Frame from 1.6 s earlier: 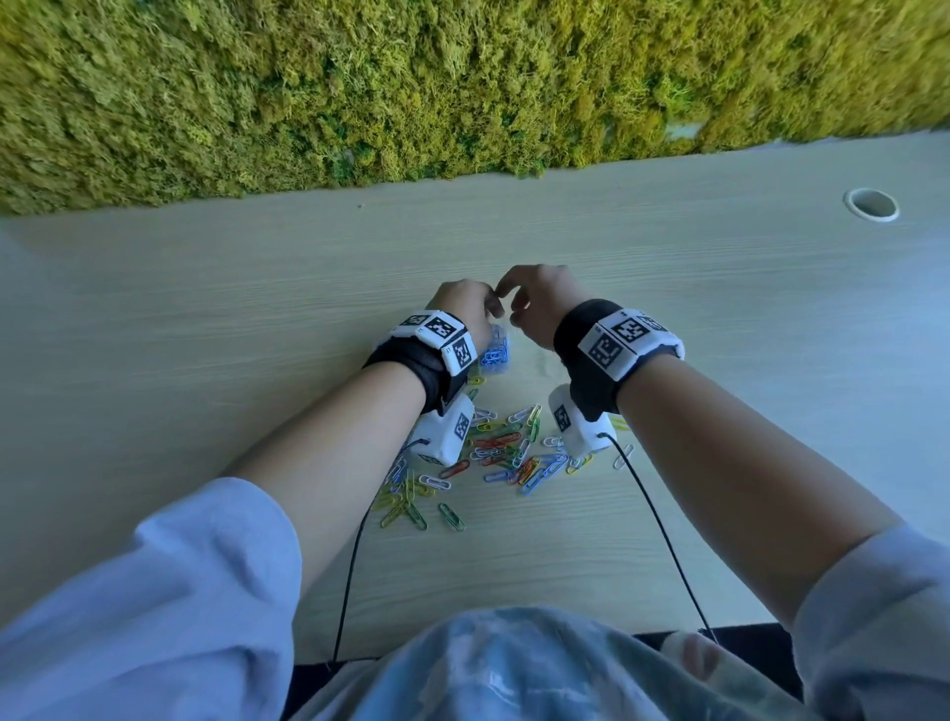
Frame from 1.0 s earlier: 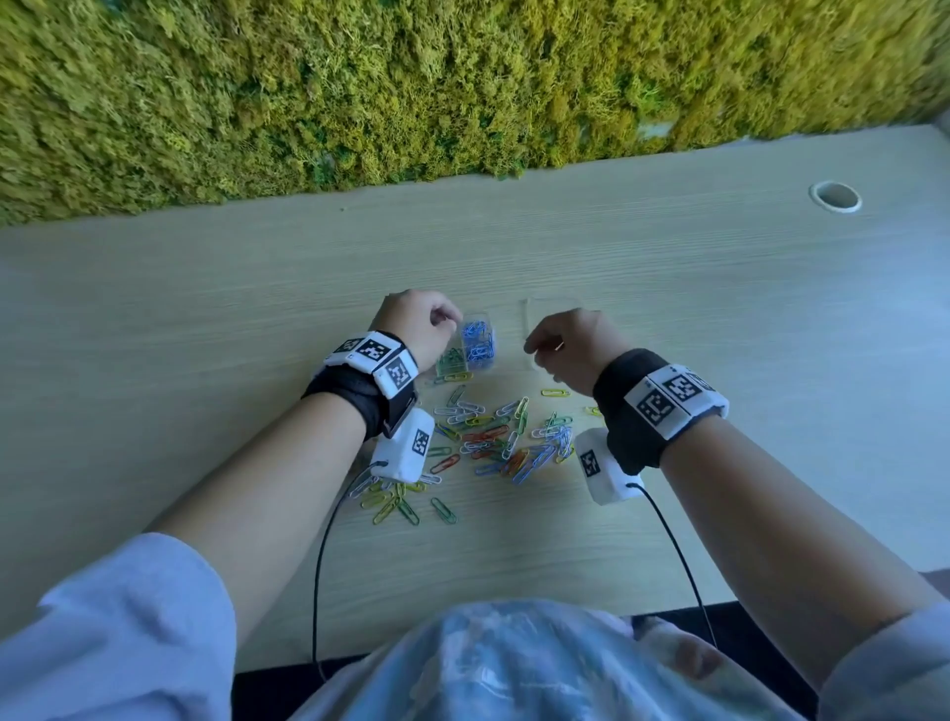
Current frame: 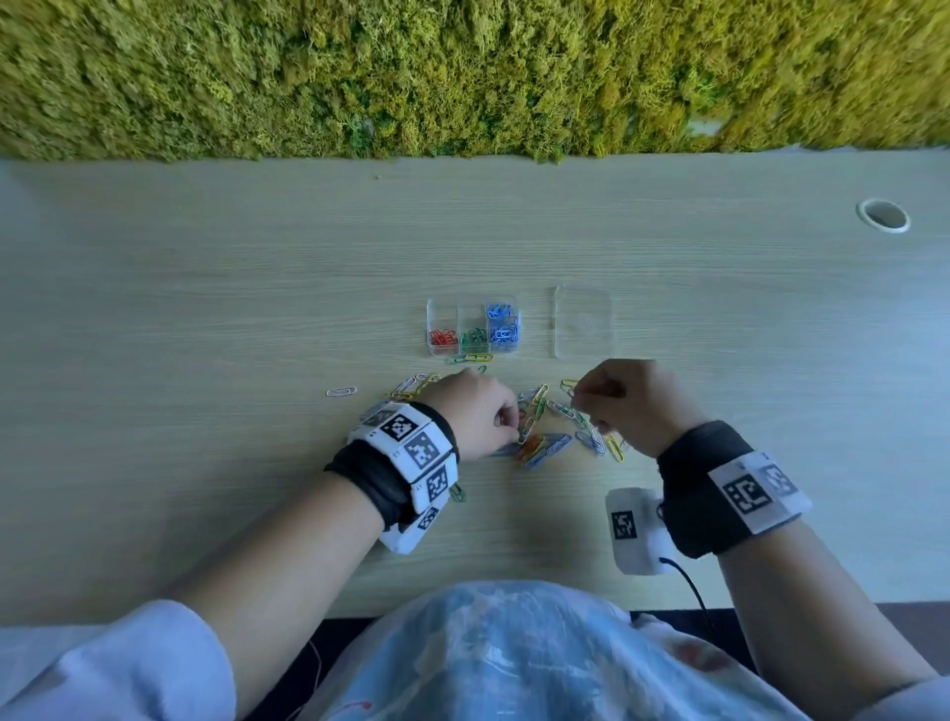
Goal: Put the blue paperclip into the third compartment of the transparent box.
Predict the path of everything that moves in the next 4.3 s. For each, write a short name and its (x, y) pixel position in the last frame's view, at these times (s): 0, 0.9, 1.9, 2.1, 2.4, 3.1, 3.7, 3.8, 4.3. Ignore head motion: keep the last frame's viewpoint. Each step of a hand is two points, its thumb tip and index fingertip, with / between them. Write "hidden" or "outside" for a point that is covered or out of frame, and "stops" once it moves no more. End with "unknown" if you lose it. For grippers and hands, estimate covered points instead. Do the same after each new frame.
left hand: (517, 426)/(515, 431) (544, 442)/(530, 446) (586, 400)/(571, 411) (577, 408)/(565, 418) (585, 421)/(572, 418) (568, 394)/(560, 397) (557, 413)/(545, 413) (548, 411)/(539, 412) (539, 418)/(540, 420)
right hand: (581, 399)/(579, 400) (580, 427)/(585, 432) (585, 391)/(586, 396) (583, 389)/(584, 395) (585, 389)/(586, 394) (588, 407)/(597, 408) (594, 392)/(599, 396) (576, 416)/(576, 422) (553, 443)/(560, 443)

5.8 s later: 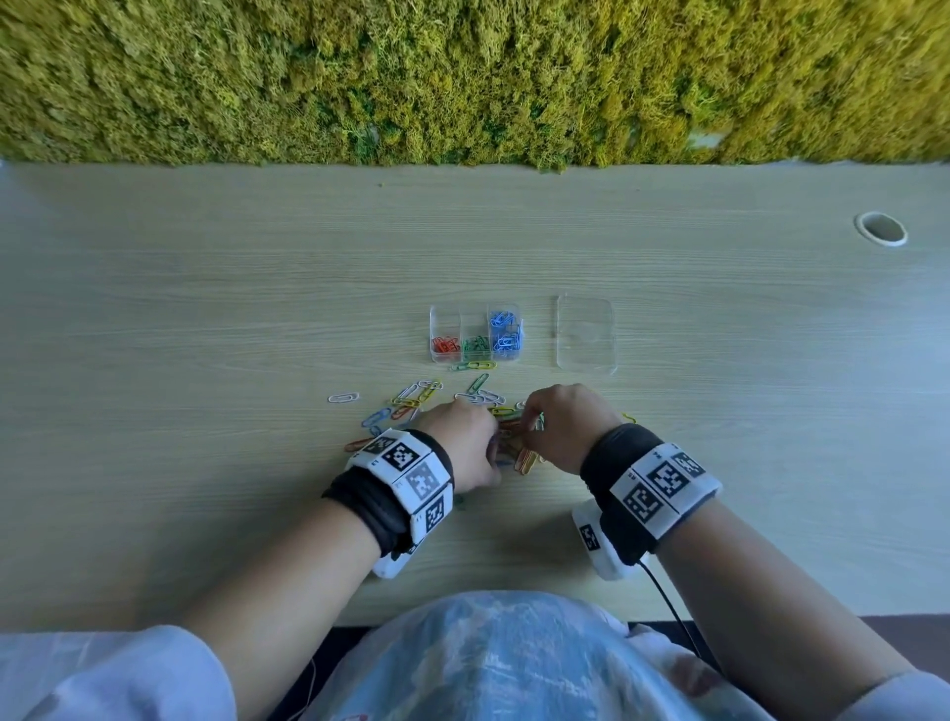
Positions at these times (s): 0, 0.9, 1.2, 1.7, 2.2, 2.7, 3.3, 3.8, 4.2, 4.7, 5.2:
bunch of blue paperclips: hidden (339, 429) (346, 421) (357, 407) hidden hidden hidden hidden hidden hidden hidden
left hand: (495, 464)/(486, 462) (377, 439)/(362, 445) (358, 423)/(350, 426) (387, 407)/(379, 417) (415, 368)/(414, 390) (491, 307)/(508, 307) (464, 314)/(487, 308) (439, 328)/(457, 329) (458, 330)/(462, 338) (465, 340)/(463, 348) (462, 340)/(456, 346)
right hand: (524, 425)/(522, 428) (453, 398)/(465, 397) (454, 398)/(462, 409) (464, 413)/(472, 414) (479, 353)/(495, 372) (551, 356)/(557, 356) (529, 320)/(513, 319) (533, 306)/(504, 308) (524, 335)/(508, 337) (518, 350)/(497, 361) (520, 370)/(514, 378)

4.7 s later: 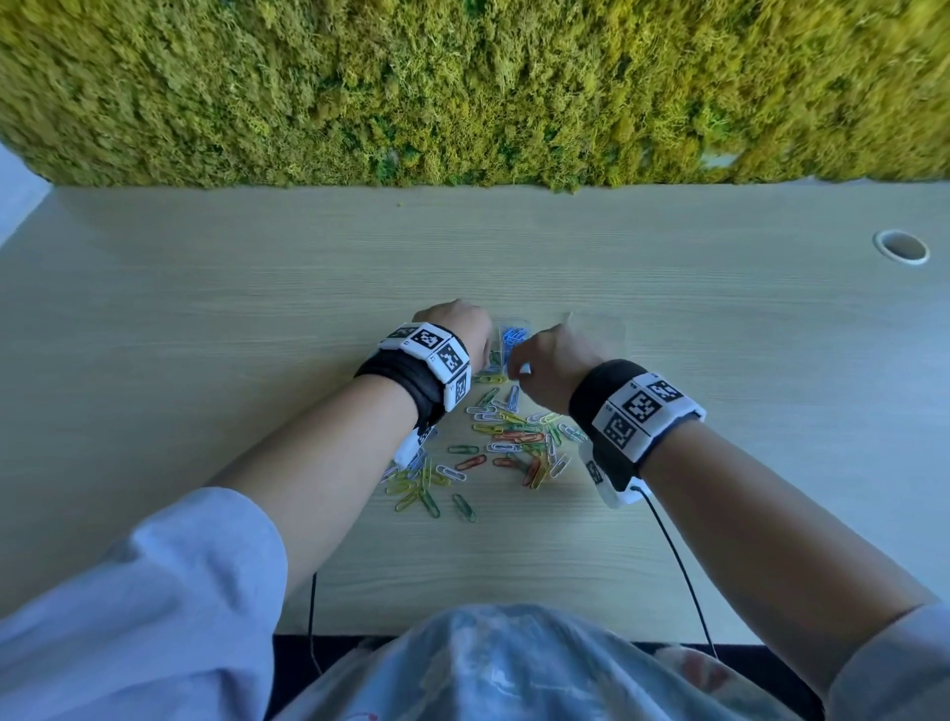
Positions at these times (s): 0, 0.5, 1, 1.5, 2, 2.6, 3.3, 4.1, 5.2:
left hand: (478, 355)/(475, 362) (475, 354)/(468, 361) (463, 363)/(467, 368) (481, 337)/(477, 343) (487, 331)/(496, 342) (421, 376)/(422, 383) (392, 416)/(392, 415) (399, 429)/(396, 433) (378, 439)/(378, 443)
right hand: (529, 366)/(509, 375) (531, 385)/(525, 392) (543, 341)/(535, 345) (542, 330)/(538, 338) (546, 344)/(532, 339) (517, 358)/(504, 356) (468, 370)/(451, 378) (423, 413)/(423, 417) (383, 428)/(408, 423)

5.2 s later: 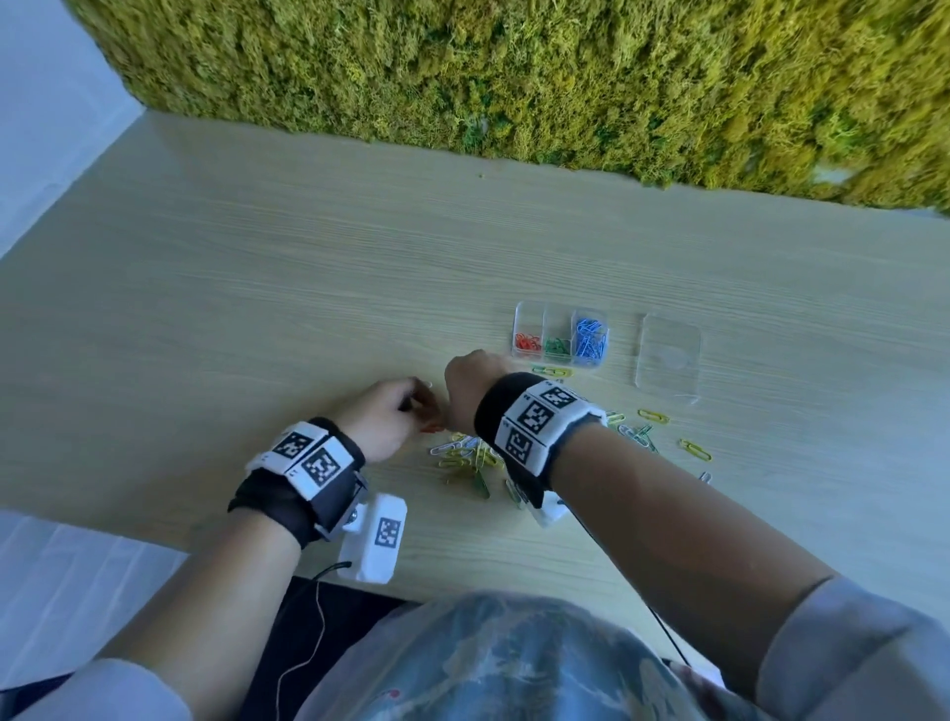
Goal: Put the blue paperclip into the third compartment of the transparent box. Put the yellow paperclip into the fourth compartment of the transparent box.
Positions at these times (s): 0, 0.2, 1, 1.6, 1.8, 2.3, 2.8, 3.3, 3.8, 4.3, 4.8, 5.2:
left hand: (437, 411)/(439, 415) (457, 430)/(447, 435) (487, 441)/(482, 446) (456, 390)/(456, 373) (488, 374)/(498, 368) (551, 318)/(573, 313) (595, 305)/(612, 316) (553, 281)/(571, 293) (473, 370)/(474, 357) (483, 378)/(487, 375) (477, 389)/(483, 380) (477, 394)/(479, 396)
right hand: (444, 400)/(471, 401) (458, 410)/(483, 407) (588, 390)/(579, 371) (597, 351)/(583, 360) (608, 320)/(599, 327) (605, 302)/(593, 291) (667, 347)/(653, 338) (637, 329)/(600, 311) (640, 340)/(600, 322) (589, 340)/(566, 341) (517, 375)/(509, 378) (535, 371)/(532, 372)

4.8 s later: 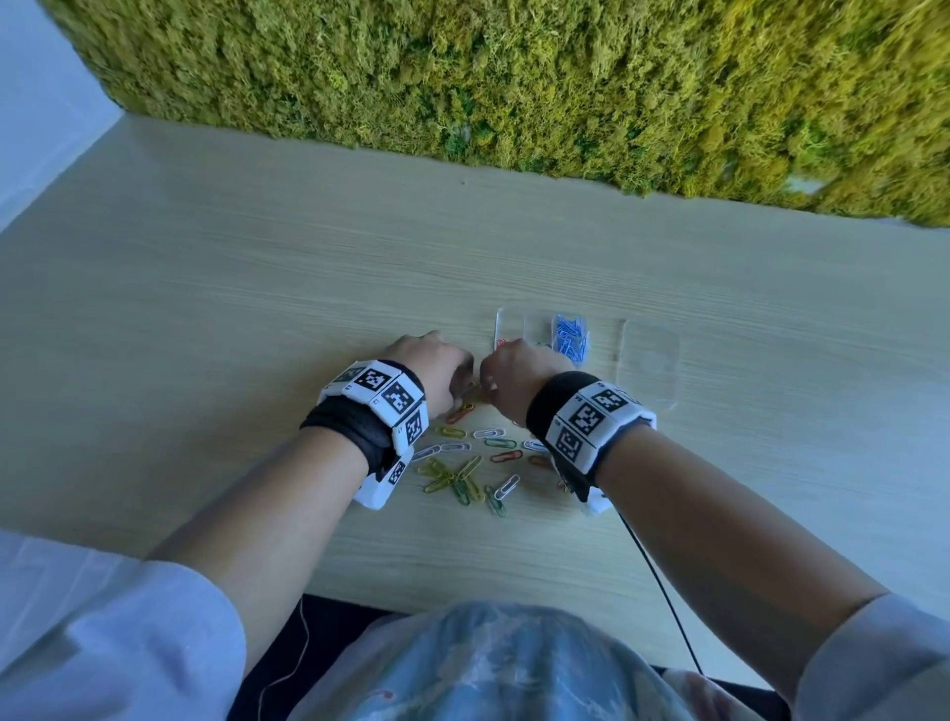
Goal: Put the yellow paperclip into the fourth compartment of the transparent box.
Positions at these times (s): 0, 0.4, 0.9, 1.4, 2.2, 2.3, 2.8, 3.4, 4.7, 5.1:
bunch of yellow paperclips: hidden hidden hidden (393, 408) (396, 435) (396, 439) (398, 456) hidden hidden hidden
left hand: (458, 395)/(464, 386) (458, 399)/(460, 402) (466, 373)/(462, 368) (409, 393)/(419, 388) (448, 472)/(451, 463) (449, 469)/(450, 466) (413, 436)/(415, 435) (432, 466)/(436, 468) (437, 431)/(434, 430) (432, 397)/(444, 389)
right hand: (498, 381)/(491, 383) (515, 377)/(512, 377) (567, 370)/(574, 379) (556, 409)/(555, 418) (493, 423)/(493, 423) (473, 441)/(471, 440) (470, 453)/(465, 454) (472, 453)/(477, 445) (542, 307)/(522, 317) (534, 294)/(511, 291)

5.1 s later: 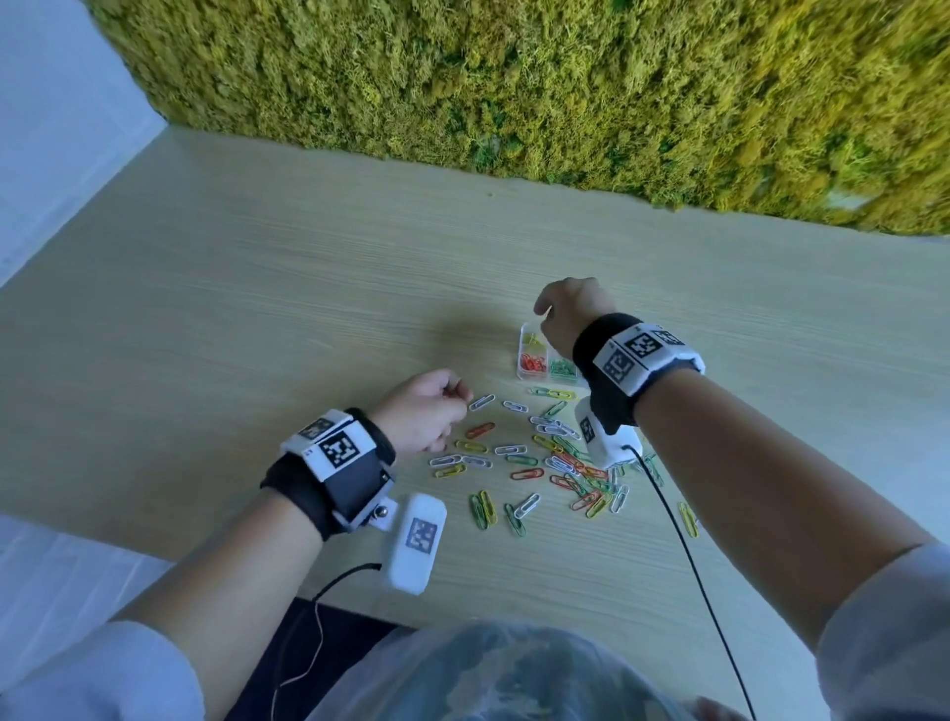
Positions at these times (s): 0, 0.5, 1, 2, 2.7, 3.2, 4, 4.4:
yellow paperclip: (687, 519) (687, 519) (687, 519) (687, 519) (687, 519) (687, 519) (744, 473) (779, 445)
left hand: (455, 412)/(467, 405) (529, 323)/(548, 331) (549, 329)/(551, 336) (552, 443)/(553, 439) (562, 424)/(569, 415) (561, 426)/(564, 433) (608, 503)/(595, 494) (617, 501)/(603, 495)
right hand: (560, 310)/(536, 306) (617, 396)/(599, 383) (618, 431)/(602, 418) (620, 424)/(595, 421) (623, 417)/(614, 400) (631, 418)/(618, 427) (676, 509)/(688, 520) (754, 475)/(796, 456)

